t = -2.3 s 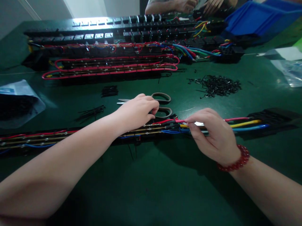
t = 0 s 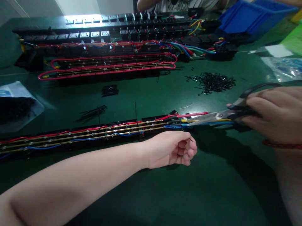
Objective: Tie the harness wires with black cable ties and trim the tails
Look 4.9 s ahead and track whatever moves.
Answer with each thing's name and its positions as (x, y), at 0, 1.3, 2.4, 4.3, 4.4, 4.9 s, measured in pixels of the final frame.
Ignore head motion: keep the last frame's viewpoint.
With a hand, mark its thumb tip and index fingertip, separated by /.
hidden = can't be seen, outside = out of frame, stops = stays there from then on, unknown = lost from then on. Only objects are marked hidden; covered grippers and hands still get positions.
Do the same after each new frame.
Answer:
scissors with black and grey handles: (229, 115) (221, 121) (231, 113) (184, 116) (182, 116) (180, 116)
black cable tie tail: (136, 149) (136, 149) (136, 149) (141, 138) stops
left hand: (189, 135)/(193, 147) (188, 137)/(189, 147) (188, 147)/(195, 156) (144, 145)/(148, 155) stops
right hand: (227, 112)/(245, 108) (228, 114)/(237, 117) (227, 108)/(255, 113) (192, 110)/(197, 106) (192, 112)/(194, 111) (186, 117)/(192, 112)

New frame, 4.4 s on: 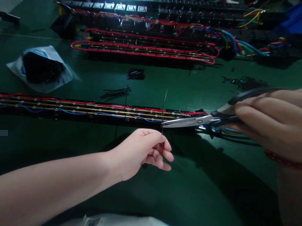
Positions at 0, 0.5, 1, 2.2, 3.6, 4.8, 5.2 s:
scissors with black and grey handles: (214, 119) (211, 118) (210, 118) (208, 113) (169, 116) (179, 106) (193, 93)
black cable tie tail: (162, 131) (164, 131) (164, 131) (114, 152) hidden hidden hidden
black cable tie tail: (116, 133) (116, 133) (116, 133) (116, 133) (127, 126) (127, 127) hidden
left hand: (165, 138)/(170, 149) (165, 138)/(172, 149) (167, 137)/(173, 149) (123, 144)/(124, 154) (129, 131)/(128, 140) (122, 133)/(113, 144) (114, 71)/(90, 76)
right hand: (233, 118)/(232, 117) (221, 121)/(228, 118) (219, 123)/(231, 119) (208, 112)/(235, 112) (175, 109)/(182, 112) (185, 104)/(196, 105) (196, 99)/(205, 95)

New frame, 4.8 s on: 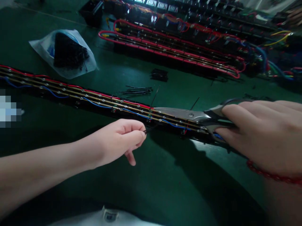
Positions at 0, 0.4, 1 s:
scissors with black and grey handles: (205, 117) (219, 106) (208, 116)
left hand: (146, 136)/(137, 146) (151, 71)/(130, 73) (156, 97)/(143, 99)
right hand: (215, 117)/(223, 120) (223, 113)/(232, 110) (202, 128)/(212, 124)

